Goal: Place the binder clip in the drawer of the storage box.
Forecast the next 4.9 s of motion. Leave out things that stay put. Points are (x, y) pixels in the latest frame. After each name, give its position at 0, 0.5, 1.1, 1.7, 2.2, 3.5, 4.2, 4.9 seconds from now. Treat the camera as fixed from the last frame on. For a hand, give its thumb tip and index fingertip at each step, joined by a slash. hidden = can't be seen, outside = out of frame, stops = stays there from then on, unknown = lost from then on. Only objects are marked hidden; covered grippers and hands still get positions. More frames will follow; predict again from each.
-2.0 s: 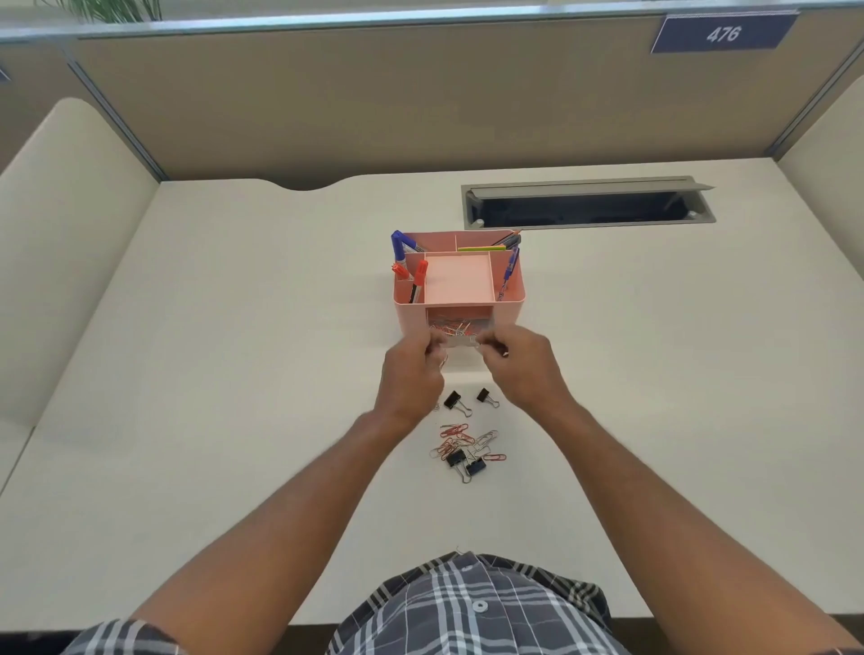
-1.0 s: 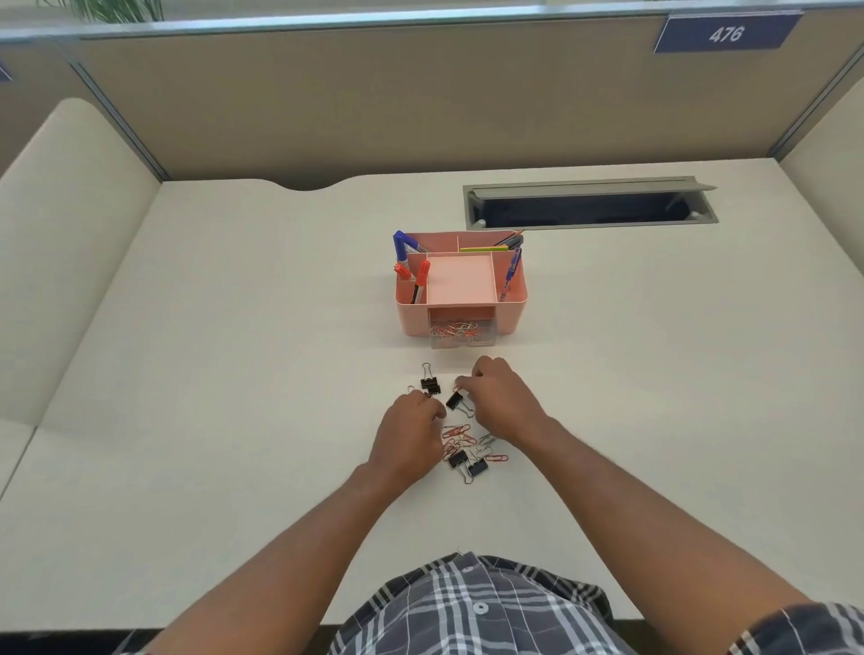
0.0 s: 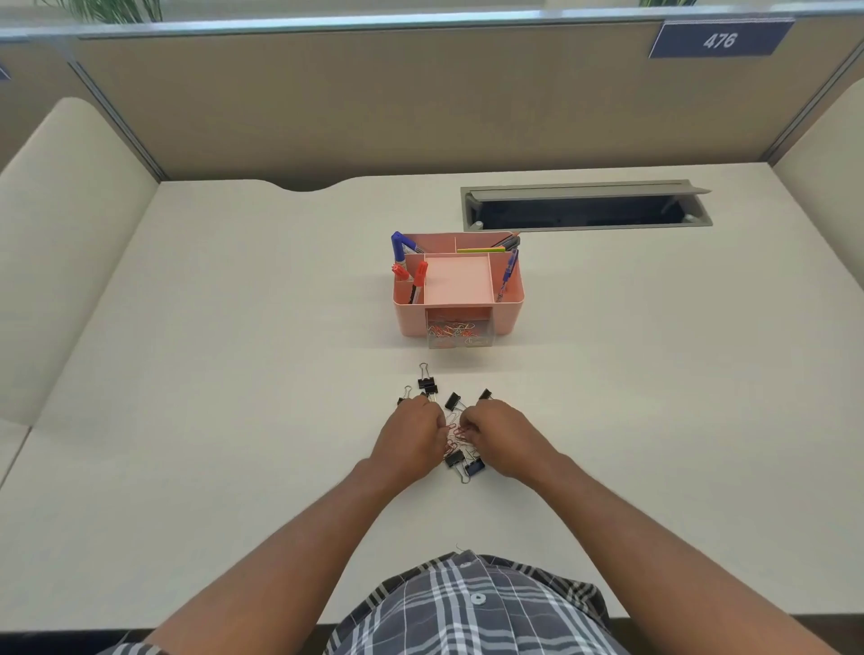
red paper clip: (494, 457) (494, 457) (494, 457) (494, 457) (494, 457) (494, 457) (494, 457) (471, 434)
red paper clip: hidden hidden (462, 428) (462, 428) (461, 426) (467, 395) (470, 341) hidden
left hand: (442, 424)/(440, 429) (436, 425)/(434, 431) (436, 360)/(435, 364) (434, 376)/(441, 371) (441, 433)/(442, 417) (437, 409)/(436, 415) (436, 351)/(445, 348) (443, 433)/(447, 424)
right hand: (470, 424)/(467, 430) (468, 427)/(470, 430) (476, 351)/(473, 355) (477, 362)/(469, 364) (467, 425)/(467, 423) (473, 394)/(474, 399) (480, 343)/(472, 347) (478, 432)/(477, 428)

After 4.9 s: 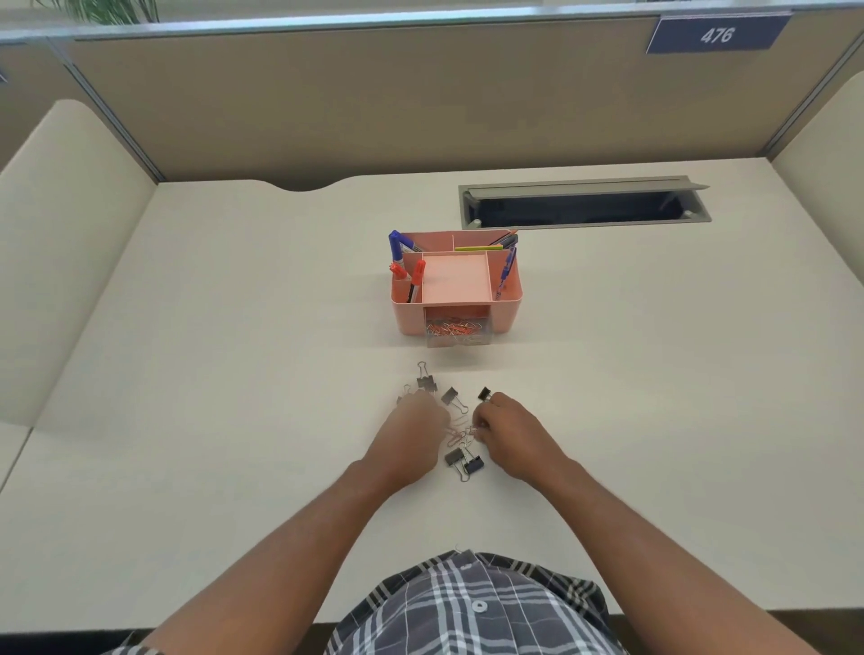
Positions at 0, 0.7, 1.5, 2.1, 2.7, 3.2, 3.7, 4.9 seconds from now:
bunch of red paper clips: (452, 438) (447, 409) (451, 316) hidden hidden hidden hidden hidden
silver paper clip: (482, 430) (482, 430) (482, 430) (477, 420) (474, 417) (470, 422) (478, 369) hidden
left hand: (442, 431)/(446, 423) (434, 406)/(439, 406) (437, 312)/(446, 313) (452, 422)/(454, 406) (447, 415)/(446, 419) (450, 418)/(446, 421) (436, 375)/(443, 379) (439, 445)/(440, 436)
right hand: (477, 430)/(476, 427) (485, 398)/(475, 398) (479, 308)/(467, 308) (484, 423)/(485, 420) (486, 420)/(485, 417) (483, 423)/(480, 421) (491, 369)/(478, 364) (472, 445)/(471, 440)

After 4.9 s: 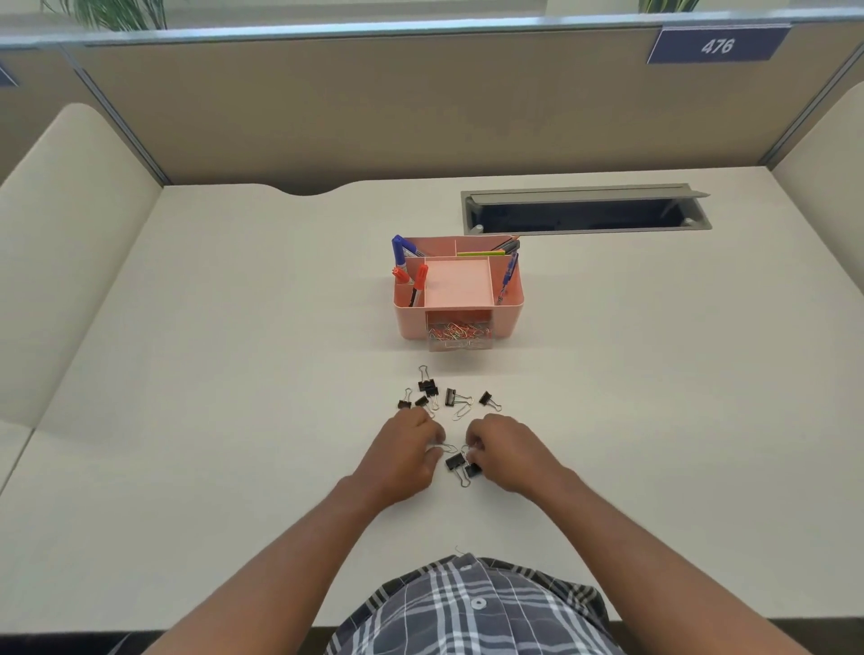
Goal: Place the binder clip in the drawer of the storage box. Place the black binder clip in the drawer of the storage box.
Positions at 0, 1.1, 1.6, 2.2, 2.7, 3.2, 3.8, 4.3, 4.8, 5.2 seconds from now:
clear paper clip drawer: (460, 336) (460, 336) (460, 336) (460, 336) (460, 336) (460, 336) (460, 336) (460, 336) (459, 325) (458, 318)
black binder clip: (405, 404) (405, 404) (405, 404) (405, 404) (405, 404) (406, 405) (399, 408) (406, 414) (412, 420) (412, 420)
silver paper clip: (440, 447) (437, 422) (445, 322) hidden hidden hidden hidden hidden hidden hidden
left hand: (439, 449)/(441, 439) (426, 427)/(428, 430) (429, 329)/(438, 332) (407, 348)/(417, 330) (434, 344)/(400, 298) (412, 413)/(407, 398) (407, 428)/(424, 410) (417, 410)/(430, 389) (436, 332)/(406, 295) (427, 322)/(396, 295)
right hand: (472, 449)/(471, 445) (477, 425)/(471, 423) (478, 324)/(470, 329) (495, 334)/(483, 326) (495, 349)/(501, 333) (487, 408)/(476, 401) (489, 419)/(493, 417) (488, 385)/(482, 373) (483, 332)/(506, 308) (491, 320)/(523, 310)

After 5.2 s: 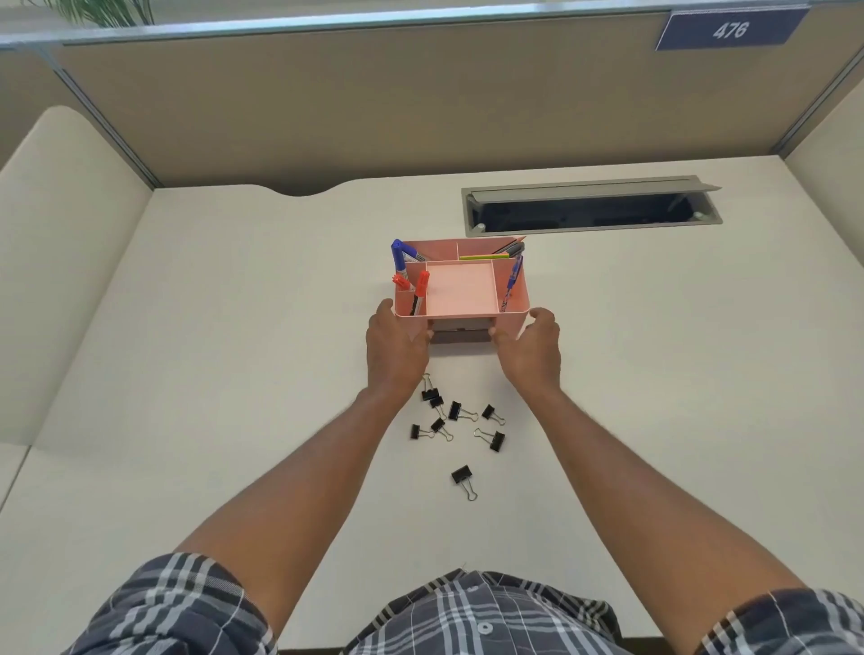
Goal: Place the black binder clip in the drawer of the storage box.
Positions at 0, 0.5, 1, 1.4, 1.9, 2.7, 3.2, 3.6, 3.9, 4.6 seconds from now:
clear binder clip drawer: (462, 336) (459, 337) (462, 354) stops
black binder clip: (429, 393) (429, 393) (429, 393) (431, 393) (422, 393) (452, 344) (444, 361) stops
black binder clip: (436, 402) (436, 402) (436, 402) (436, 402) (436, 402) (436, 402) (436, 402) (446, 406) (445, 378) (454, 360)
black binder clip: (455, 411) (455, 411) (455, 411) (455, 410) (465, 401) (470, 345) (467, 357) stops
black binder clip: (489, 412) (489, 412) (489, 412) (489, 412) (489, 412) (489, 412) (489, 412) (490, 407) (485, 372) (477, 366)
left hand: (429, 330)/(397, 302) (417, 395)/(422, 377) (425, 406)/(432, 383) (427, 405)/(439, 397) (417, 407)/(425, 408) (441, 356)/(448, 349) (436, 393)/(439, 380) (429, 410)/(444, 401) (437, 387)/(439, 382) (411, 386)/(425, 370)
right hand: (496, 327)/(529, 315) (478, 365)/(464, 328) (480, 388)/(468, 358) (453, 414)/(459, 409) (460, 405)/(461, 392) (481, 352)/(470, 350) (504, 373)/(493, 373) (502, 415)/(490, 415) (490, 374)/(481, 364) (465, 376)/(460, 370)

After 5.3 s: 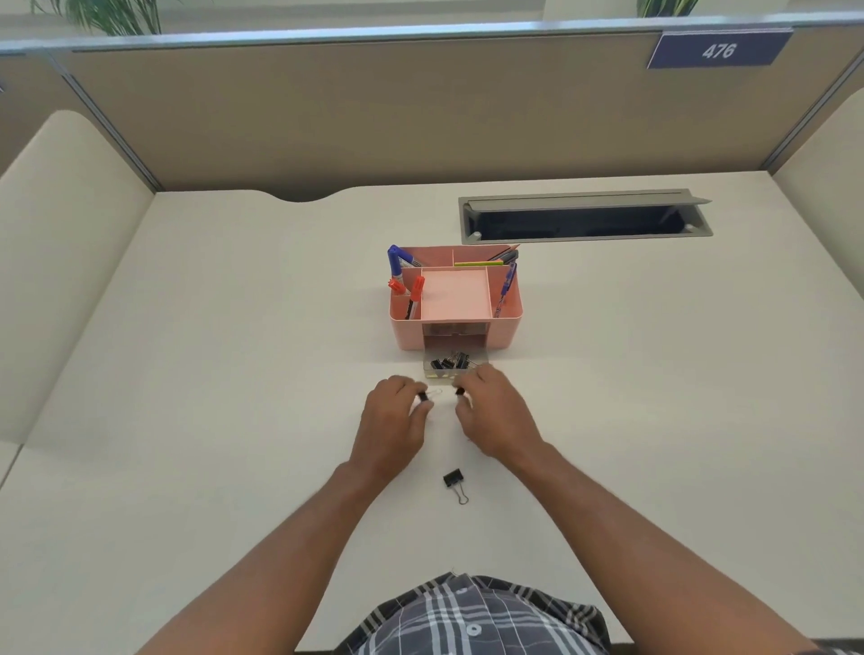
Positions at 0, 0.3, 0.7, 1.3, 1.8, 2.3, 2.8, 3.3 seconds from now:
clear binder clip drawer: (455, 361) (455, 361) (455, 361) (455, 361) (455, 361) (456, 361) (455, 337) (456, 339)
black binder clip: (423, 396) (447, 347) hidden hidden hidden hidden hidden hidden
black binder clip: (460, 390) (463, 346) hidden hidden hidden hidden hidden hidden
black binder clip: (454, 478) (454, 478) (454, 478) (445, 433) (447, 350) hidden hidden hidden
black binder clip: (488, 446) (488, 446) (488, 446) (488, 427) (472, 350) hidden hidden hidden
left hand: (424, 403)/(423, 391) (447, 356)/(448, 345) (436, 429)/(462, 407) (440, 443)/(446, 421) (444, 361)/(442, 353) (434, 379)/(390, 325) (430, 345)/(407, 311) (420, 350)/(392, 323)
right hand: (466, 396)/(457, 385) (470, 345)/(463, 342) (482, 384)/(476, 386) (487, 431)/(485, 425) (475, 357)/(471, 346) (489, 373)/(529, 328) (481, 345)/(501, 319) (489, 347)/(512, 330)

